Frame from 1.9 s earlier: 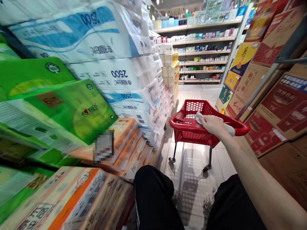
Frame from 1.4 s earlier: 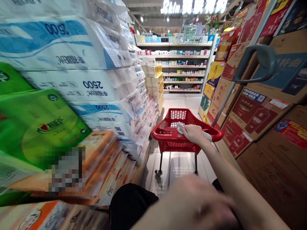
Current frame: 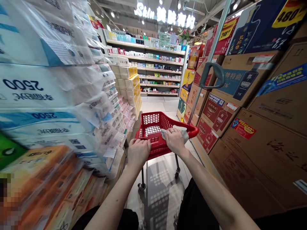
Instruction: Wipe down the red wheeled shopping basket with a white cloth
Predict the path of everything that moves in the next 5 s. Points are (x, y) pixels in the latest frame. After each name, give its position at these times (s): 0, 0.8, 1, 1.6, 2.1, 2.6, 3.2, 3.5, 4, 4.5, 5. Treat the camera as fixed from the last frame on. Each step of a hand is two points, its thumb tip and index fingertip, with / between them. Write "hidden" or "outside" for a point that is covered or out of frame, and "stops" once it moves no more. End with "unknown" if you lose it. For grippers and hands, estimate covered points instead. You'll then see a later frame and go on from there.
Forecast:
red wheeled shopping basket: (158, 134) (159, 134) (158, 133) (156, 132) (157, 133) (157, 134) (157, 136) (155, 137) (152, 140) (146, 142) (145, 140)
white cloth: (174, 132) (164, 135) (164, 136) (166, 135) (166, 137) (167, 139) (166, 143) (166, 144) (169, 146) stops
left hand: (150, 142)/(149, 148) (151, 143)/(149, 148) (152, 142)/(151, 145) (158, 143)/(156, 146) (153, 143)/(155, 137) (150, 140)/(152, 147) (151, 142)/(154, 141) (153, 144)/(156, 141) (154, 146)/(157, 148) (157, 148)/(157, 149) (155, 147)/(156, 145)
right hand: (166, 133)/(166, 132) (166, 131)/(164, 130) (158, 138)/(157, 135) (164, 134)/(163, 131) (163, 134)/(165, 137) (157, 141)/(162, 145) (158, 144)/(160, 146) (158, 154)/(157, 149) (167, 146)/(167, 149) (165, 154)/(163, 148) (167, 149)/(166, 148)

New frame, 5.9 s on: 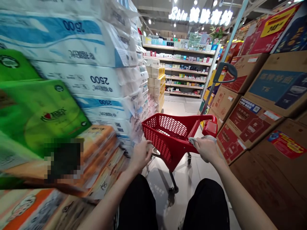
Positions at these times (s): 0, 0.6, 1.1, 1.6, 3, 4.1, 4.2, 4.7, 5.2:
red wheeled shopping basket: (173, 137) (171, 137) (172, 136) (174, 138) (175, 138) (176, 142) (177, 141) (178, 137) (178, 137)
white cloth: (199, 141) (199, 140) (200, 141) (219, 140) (200, 146) (205, 134) (205, 133) (197, 121) (198, 121)
left hand: (152, 149)/(153, 142) (64, 169)/(67, 161) (120, 155)/(124, 145) (174, 144)/(172, 143) (180, 146)/(178, 147) (189, 151)/(183, 154) (190, 152)/(184, 155) (188, 152)/(182, 154) (189, 150)/(183, 152)
right hand: (195, 140)/(198, 145) (196, 140)/(200, 144) (198, 142)/(201, 145) (217, 141)/(216, 144) (203, 145)/(202, 142) unknown

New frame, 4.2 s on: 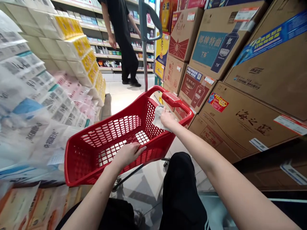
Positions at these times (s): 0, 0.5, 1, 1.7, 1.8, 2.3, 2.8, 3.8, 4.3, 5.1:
red wheeled shopping basket: (124, 142) (124, 136) (125, 134) (129, 136) (129, 136) (127, 139) (127, 139) (132, 135) stops
white cloth: (159, 117) (148, 105) (149, 104) (168, 117) (167, 119) (153, 127) (165, 119) (151, 139) (155, 138) (150, 147)
left hand: (145, 148)/(140, 152) (143, 148)/(137, 153) (144, 145)/(138, 149) (150, 141)/(143, 145) (150, 142)/(144, 145) (141, 148)/(137, 150) (128, 158)/(127, 157) (138, 154)/(138, 151) stops
right hand: (162, 115)/(165, 107) (150, 104)/(151, 98) (149, 102)/(151, 97) (174, 120)/(171, 115) (172, 124)/(168, 120) (156, 134)/(152, 128) (169, 127)/(168, 118) (154, 141)/(152, 139) (158, 137)/(156, 134) (154, 142)/(152, 140)

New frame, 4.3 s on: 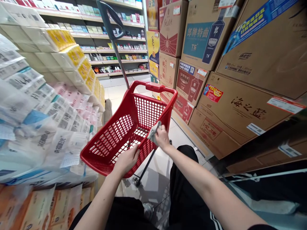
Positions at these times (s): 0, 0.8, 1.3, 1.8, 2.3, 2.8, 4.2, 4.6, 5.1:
red wheeled shopping basket: (132, 132) (131, 131) (132, 131) (132, 131) (132, 132) (133, 131) (112, 136) (105, 144) (97, 146)
white cloth: (153, 133) (150, 142) (163, 134) (157, 116) (157, 124) (147, 140) (132, 143) (126, 151) (119, 153)
left hand: (139, 150)/(139, 147) (138, 151)/(139, 147) (137, 152)/(138, 148) (140, 151)/(140, 148) (140, 152)/(141, 149) (141, 152)/(141, 150) (125, 162)/(127, 165) (116, 173)/(119, 173) (111, 177)/(114, 179)
right hand: (156, 132)/(154, 129) (154, 137)/(151, 135) (165, 129)/(163, 129) (158, 120)/(157, 116) (154, 119)/(156, 119) (142, 133)/(147, 133) (128, 135)/(134, 137) (120, 142)/(127, 143) (115, 146)/(122, 147)

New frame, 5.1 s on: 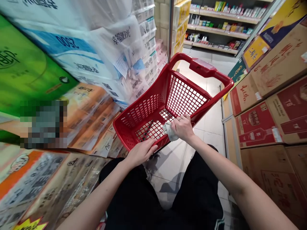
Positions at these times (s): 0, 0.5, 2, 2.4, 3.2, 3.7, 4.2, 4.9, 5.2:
red wheeled shopping basket: (161, 112) (159, 116) (166, 116) (170, 115) (168, 114) (165, 113) stops
white cloth: (170, 130) (170, 131) (169, 134) (200, 115) (193, 116) (170, 130) (186, 116) (192, 112) (169, 127)
left hand: (157, 146)/(156, 147) (158, 147)/(157, 147) (164, 144)/(162, 144) (168, 143)/(165, 144) (164, 141)/(163, 143) (162, 140)/(162, 141) (162, 140)/(161, 143) (162, 138)/(160, 141) (160, 137)/(161, 137)
right hand: (172, 122)/(175, 125) (173, 122)/(175, 126) (171, 134)/(171, 127) (203, 114)/(202, 109) (197, 116)/(196, 110) (173, 133)/(170, 125) (190, 120)/(186, 114) (198, 113)/(194, 106) (175, 131)/(170, 123)

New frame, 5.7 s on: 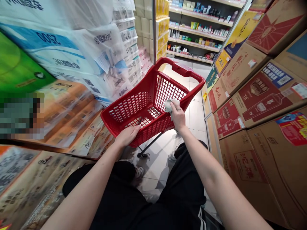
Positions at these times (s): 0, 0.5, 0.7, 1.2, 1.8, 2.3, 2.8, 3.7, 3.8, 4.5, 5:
red wheeled shopping basket: (147, 105) (150, 106) (150, 107) (148, 108) (144, 109) (144, 111) (144, 110) (148, 112) (149, 112) (153, 112) (153, 110)
white cloth: (170, 107) (179, 114) (177, 117) (175, 117) (171, 129) (167, 123) (161, 126) (157, 127) (161, 124) (163, 124) (153, 132)
left hand: (140, 126)/(142, 128) (142, 131)/(141, 132) (144, 132)/(144, 133) (143, 134)/(143, 135) (139, 136)/(138, 139) (137, 136)/(138, 140) (140, 135)/(140, 141) (146, 138)/(147, 142) (145, 137)/(147, 140) (147, 134)/(149, 138) (146, 133)/(148, 139)
right hand: (173, 111)/(170, 104) (183, 115)/(182, 110) (181, 117)/(180, 113) (180, 116)/(178, 113) (174, 129)/(172, 123) (167, 124)/(167, 119) (164, 125)/(165, 122) (160, 127)/(157, 122) (163, 123)/(161, 119) (166, 122)/(163, 120) (156, 130)/(153, 127)

